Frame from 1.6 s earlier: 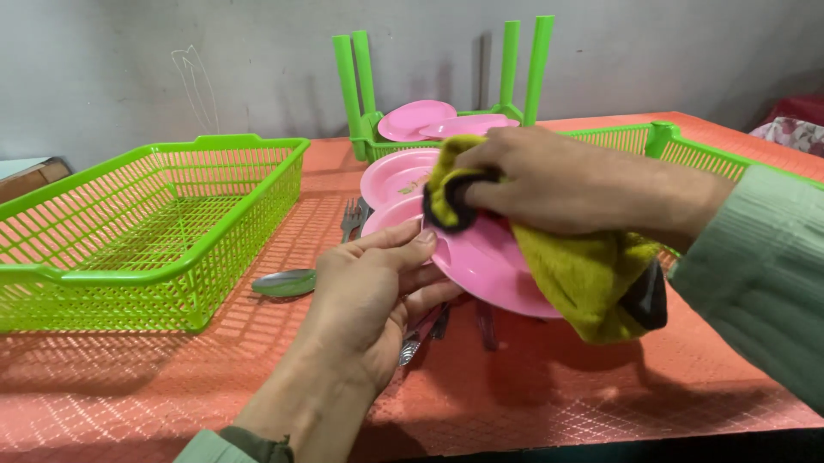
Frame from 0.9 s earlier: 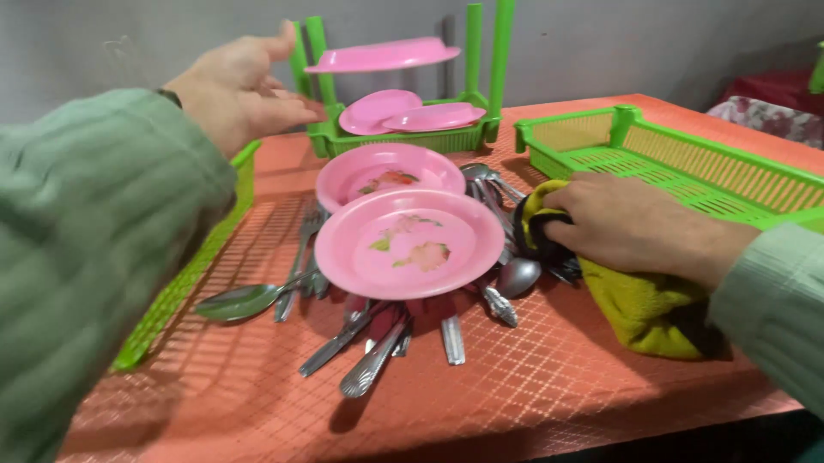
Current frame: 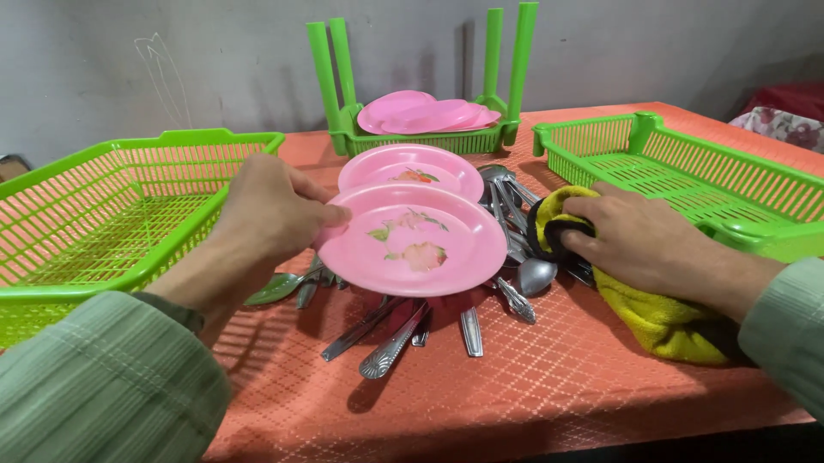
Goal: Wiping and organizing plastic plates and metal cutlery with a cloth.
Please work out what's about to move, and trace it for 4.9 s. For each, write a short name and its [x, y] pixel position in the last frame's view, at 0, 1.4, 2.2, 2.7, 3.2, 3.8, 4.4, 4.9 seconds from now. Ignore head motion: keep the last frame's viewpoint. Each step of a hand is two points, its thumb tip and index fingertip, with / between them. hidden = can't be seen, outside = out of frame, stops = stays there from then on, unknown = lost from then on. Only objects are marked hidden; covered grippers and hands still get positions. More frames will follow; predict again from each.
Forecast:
yellow and black cloth: [644, 302] [629, 303] [600, 305] [586, 256] [623, 243] [628, 236] [649, 252] [600, 264]
pink plate with pale flower print: [412, 239] [468, 258] [428, 197] [428, 199] [470, 192] [543, 239] [463, 237] [490, 245]
left hand: [346, 217]/[334, 211] [384, 213]/[401, 225] [429, 226]/[436, 210] [373, 163]/[417, 165] [362, 182]/[365, 200] [455, 216]/[472, 224] [370, 238]/[388, 247] [409, 235]/[428, 234]
right hand: [564, 239]/[569, 215] [549, 256]/[523, 257] [503, 274]/[480, 236] [505, 225]/[490, 193] [560, 155]/[549, 155] [476, 138]/[493, 166] [549, 209]/[553, 212] [469, 190]/[464, 175]

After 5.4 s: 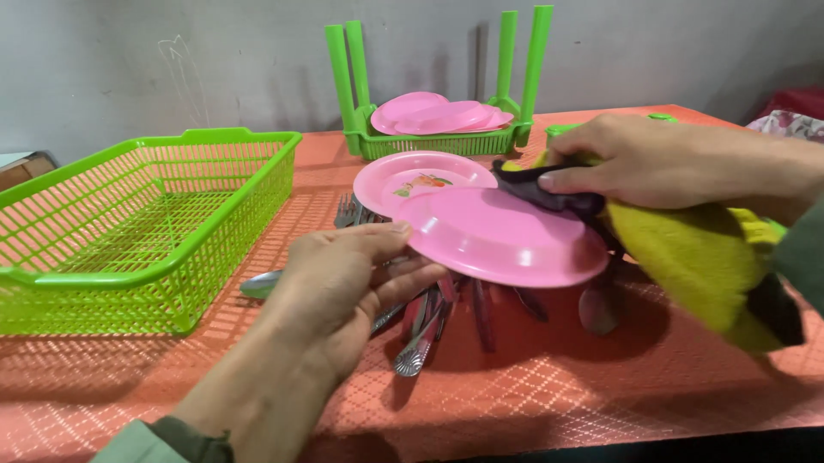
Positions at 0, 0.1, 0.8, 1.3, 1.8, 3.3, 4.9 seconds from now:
yellow and black cloth: [676, 244] [693, 246] [685, 315] [672, 308] [619, 211] [626, 231] [658, 180]
pink plate with pale flower print: [500, 235] [468, 206] [408, 115] stops
pink plate with red flower print: [422, 180] [422, 180] [424, 189] [428, 180] [495, 236] [444, 209] [500, 161]
left hand: [397, 216]/[416, 226] [374, 202]/[387, 216] [378, 155]/[366, 162] [371, 186]/[366, 187] [409, 213]/[425, 223] [414, 193]/[433, 191] [387, 165]/[438, 187]
right hand: [548, 181]/[556, 171] [582, 184]/[590, 182] [587, 240]/[599, 223] [589, 234]/[607, 216] [558, 140]/[546, 126] [571, 202]/[532, 182] [694, 172]/[676, 155]

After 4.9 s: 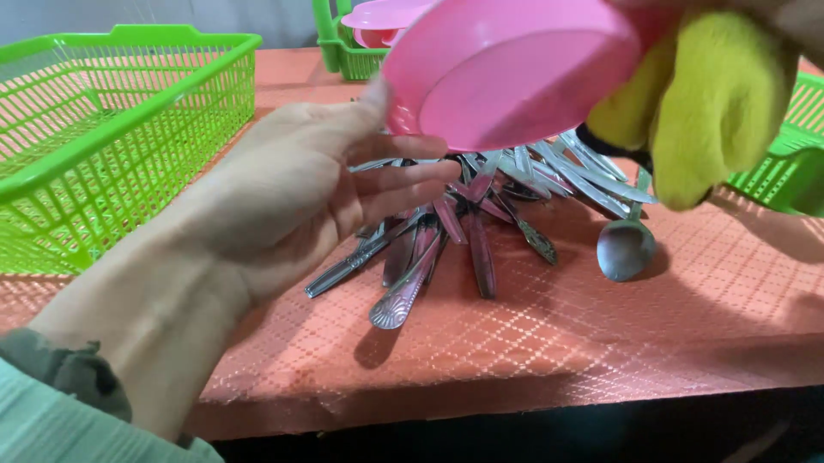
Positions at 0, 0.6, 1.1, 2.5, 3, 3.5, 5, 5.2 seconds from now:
yellow and black cloth: [695, 109] [631, 165] [659, 151] [718, 272] [704, 263] [701, 260] [597, 222] [603, 202]
pink plate with red flower print: [512, 71] [484, 140] [514, 148] hidden outside stops
large metal spoon: [232, 217] [232, 217] [232, 217] [232, 217] [232, 217] [320, 174] [431, 155] [434, 147]
left hand: [361, 66]/[429, 105] [420, 151]/[465, 199] [429, 148]/[469, 198] unknown
right hand: [745, 99]/[722, 78] [524, 94]/[523, 84] [527, 82]/[516, 76] [611, 183]/[611, 166] [607, 184]/[605, 165] [606, 186]/[609, 166] [509, 156]/[490, 132] [536, 128]/[515, 108]

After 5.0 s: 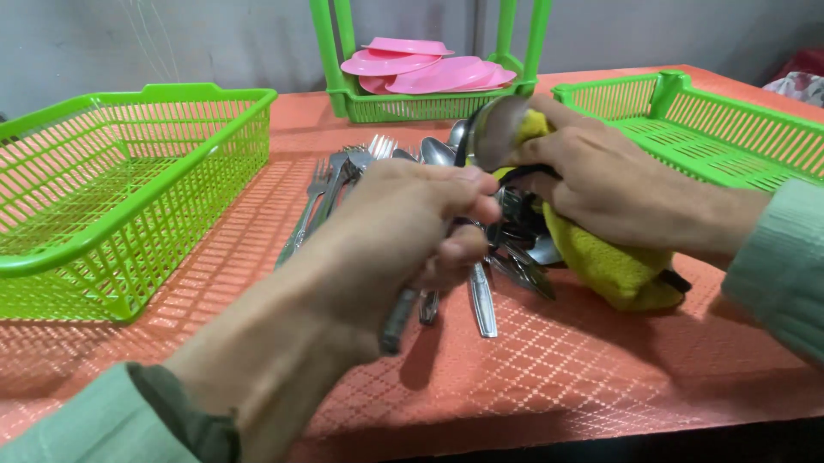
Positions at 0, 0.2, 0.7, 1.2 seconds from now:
yellow and black cloth: [599, 251] [603, 232] [574, 250] [599, 210]
large metal spoon: [457, 212] [453, 204] [462, 236] [508, 197]
left hand: [478, 175]/[485, 209] [471, 172]/[473, 195] [484, 184]/[489, 211] [515, 206]/[520, 228]
right hand: [515, 191]/[496, 169] [538, 166]/[518, 147] [537, 182]/[505, 152] [538, 123]/[514, 107]

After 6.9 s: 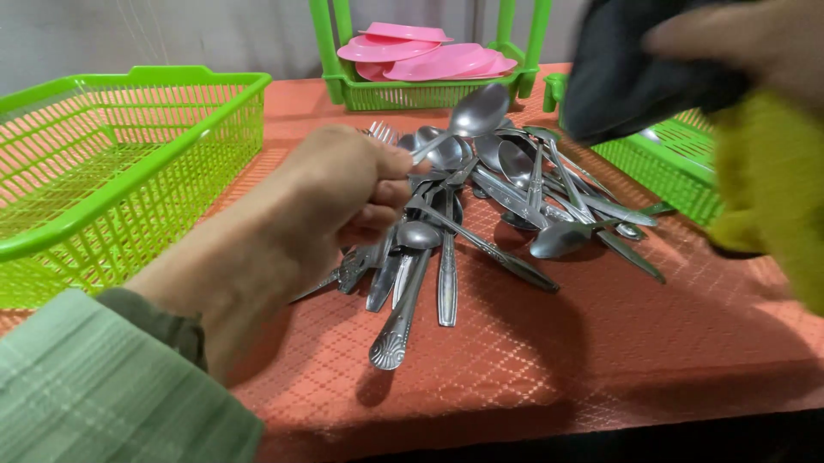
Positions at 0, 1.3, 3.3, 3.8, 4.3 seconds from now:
yellow and black cloth: [734, 141] [536, 160] hidden hidden hidden
metal spoon: [438, 139] [409, 148] [717, 147] stops
metal spoon: hidden hidden hidden [384, 146] [436, 177]
left hand: [403, 151]/[428, 172] [406, 157]/[419, 175] [500, 232]/[494, 240] [368, 124]/[387, 144] [406, 106]/[404, 105]
right hand: [674, 103]/[684, 61] [539, 39]/[522, 80] unknown

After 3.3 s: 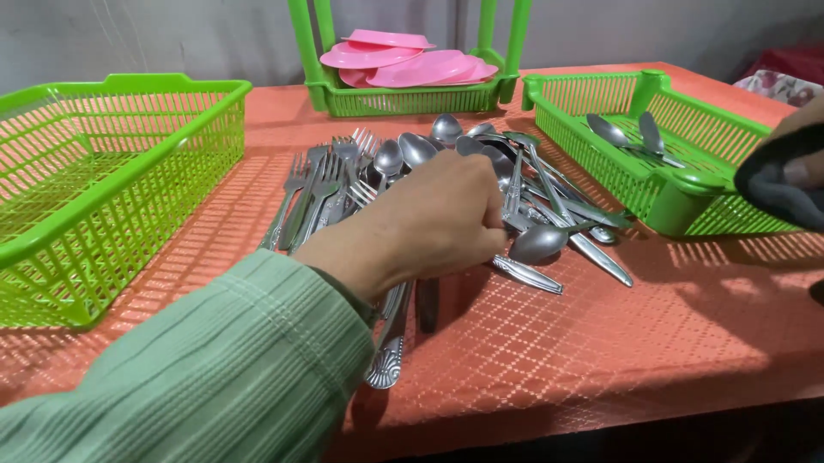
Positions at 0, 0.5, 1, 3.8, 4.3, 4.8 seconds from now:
yellow and black cloth: hidden hidden hidden [792, 226] [768, 194] [722, 134]
metal spoon: hidden [372, 150] [423, 179] [681, 159] [681, 159] hidden
left hand: [485, 232]/[480, 239] [355, 127]/[373, 147] [392, 110]/[390, 109] [414, 148]/[420, 139] [382, 147]/[375, 138] [393, 134]/[407, 158]

